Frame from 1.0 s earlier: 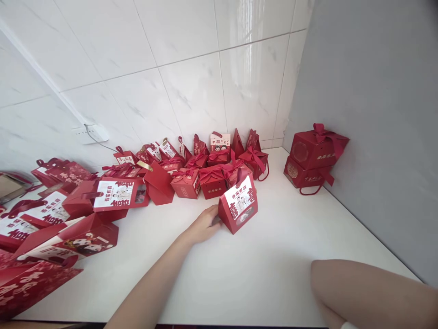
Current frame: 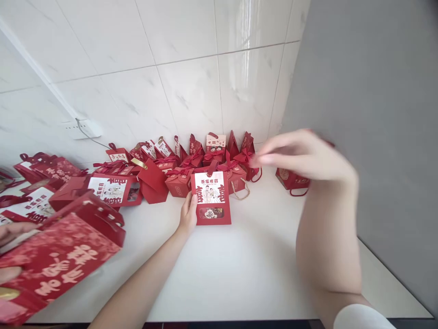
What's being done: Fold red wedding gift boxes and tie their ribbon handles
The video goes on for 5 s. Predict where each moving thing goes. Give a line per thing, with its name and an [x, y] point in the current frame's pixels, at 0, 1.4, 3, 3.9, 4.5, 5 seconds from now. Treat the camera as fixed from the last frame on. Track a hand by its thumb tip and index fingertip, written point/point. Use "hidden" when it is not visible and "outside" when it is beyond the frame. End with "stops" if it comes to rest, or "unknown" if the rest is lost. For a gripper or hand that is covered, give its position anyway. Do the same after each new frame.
red gift box with white label and window: [211, 197] [223, 201] [241, 192] stops
red and cream gift box with loop handle: hidden hidden [194, 208] [225, 169] [241, 150] [241, 150]
red floral gift box with gold tab: hidden [103, 261] [160, 249] [161, 227] [169, 228] [172, 142]
left hand: [195, 195]/[200, 190] [126, 207]/[102, 211] [139, 250]/[142, 221] [159, 196]/[151, 184] [168, 249]/[161, 238] [180, 158]/[170, 152]
right hand: [242, 165]/[244, 168] [222, 181]/[232, 180] [190, 224]/[185, 188] unknown

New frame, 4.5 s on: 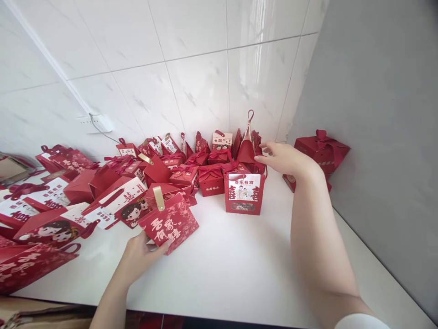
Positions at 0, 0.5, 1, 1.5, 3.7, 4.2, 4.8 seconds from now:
red floral gift box with gold tab: [170, 224] [177, 139] [187, 147] stops
red floral gift box with red ribbon: [179, 193] [179, 193] [162, 212] [167, 184] [213, 143] stops
plain red gift box with gold tab: [157, 171] [157, 171] [157, 171] hidden [145, 125] [162, 130] [164, 144]
left hand: [168, 245]/[162, 233] [184, 155]/[174, 149] [164, 211]/[159, 194] [164, 179]/[160, 170] [137, 129]/[137, 138] [152, 130]/[153, 137] [147, 175]/[141, 171]
right hand: [256, 157]/[258, 150] [268, 143]/[266, 137] [272, 143]/[269, 138] [260, 149]/[255, 145] [249, 156]/[248, 153] [254, 154]/[252, 151] [257, 155]/[255, 153]

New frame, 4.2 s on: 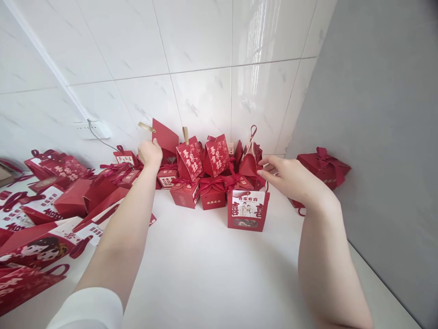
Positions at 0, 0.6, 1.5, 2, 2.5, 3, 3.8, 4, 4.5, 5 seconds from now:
red gift box with white label and window: [247, 209] [247, 209] [247, 209] [247, 209] [247, 209] [244, 207] [240, 212] [241, 211] [240, 215] [238, 216]
plain red gift box with gold tab: [165, 140] [168, 154] stops
red gift box with cartoon couple: [118, 218] [118, 218] [136, 153] [130, 159] stops
left hand: [155, 140]/[155, 146] [149, 187]/[142, 182] [130, 154]/[120, 147] [129, 160]/[118, 158] [140, 161]/[132, 159] [231, 213]/[221, 188] [227, 212]/[226, 200] [227, 212]/[226, 200] [227, 210]/[220, 193] [236, 200]/[237, 199]
right hand: [262, 171]/[259, 168] [265, 173]/[262, 170] [263, 173]/[259, 169] [264, 172]/[261, 168] [265, 173]/[263, 169] [250, 195]/[245, 195] [247, 186]/[242, 187] [252, 184]/[248, 186] [247, 200]/[245, 196] [243, 204]/[246, 204]

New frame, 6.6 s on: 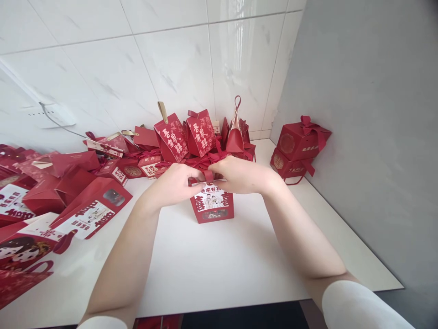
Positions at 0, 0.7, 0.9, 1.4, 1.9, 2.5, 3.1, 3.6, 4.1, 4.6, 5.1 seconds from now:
red gift box with white label and window: [212, 202] [212, 202] [213, 203] [214, 203] [211, 202] [207, 201] [206, 198] [223, 198] [210, 200] [206, 200] [197, 203]
left hand: [203, 186]/[203, 190] [202, 186]/[205, 189] [206, 189]/[203, 192] [211, 191]/[207, 189] [202, 182]/[200, 182] [197, 184]/[195, 186] [186, 165]/[186, 170] [207, 184]/[210, 190] [196, 186]/[199, 189] [189, 187]/[192, 192] [201, 198]/[178, 188]
right hand: [220, 183]/[222, 185] [223, 182]/[223, 186] [224, 184]/[225, 188] [227, 175]/[203, 180] [233, 191]/[231, 187] [230, 187]/[229, 185] [218, 189]/[218, 190] [228, 164]/[217, 165] [231, 180]/[225, 181] [229, 182]/[226, 181] [217, 185]/[217, 185]

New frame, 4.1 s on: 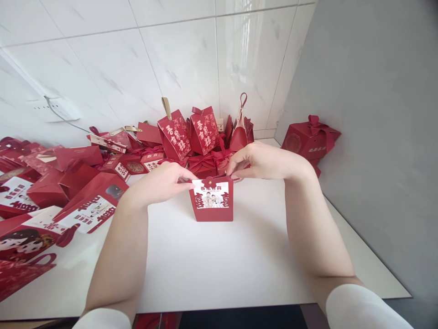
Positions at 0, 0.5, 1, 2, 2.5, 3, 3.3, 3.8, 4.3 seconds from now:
red gift box with white label and window: [212, 199] [208, 199] [199, 201] [206, 197] stops
left hand: [199, 184]/[202, 187] [192, 185]/[194, 190] [204, 197]/[180, 186] [210, 191]/[196, 190] [213, 188]/[203, 187] [212, 177]/[215, 177] [212, 177]/[215, 179] [218, 180]/[216, 180] [211, 180]/[213, 179]
right hand: [235, 179]/[229, 180] [232, 181]/[229, 180] [220, 183]/[220, 184] [224, 199]/[217, 173] [225, 186]/[219, 178] [230, 172]/[223, 177] [230, 176]/[224, 179] [227, 180]/[229, 181] [226, 180]/[228, 182]

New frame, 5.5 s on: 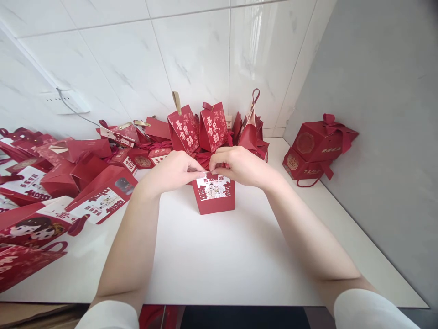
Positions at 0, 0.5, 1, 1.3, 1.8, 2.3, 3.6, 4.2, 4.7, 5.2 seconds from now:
red gift box with white label and window: [214, 192] [214, 192] [216, 185] [221, 187] [224, 187] [222, 181] stops
left hand: [205, 174]/[202, 183] [205, 172]/[202, 182] [208, 167]/[206, 169] [204, 182]/[210, 172] [219, 201]/[219, 184] [210, 185]/[215, 175] [206, 179]/[224, 188] [206, 179]/[223, 185] [208, 183]/[217, 180] [197, 178]/[211, 180]
right hand: [219, 168]/[215, 175] [216, 169]/[211, 171] [218, 169]/[217, 165] [230, 185]/[226, 175] [236, 193]/[228, 180] [237, 185]/[229, 178] [238, 188]/[226, 185] [238, 187]/[228, 183] [240, 190]/[233, 186] [241, 190]/[234, 178]

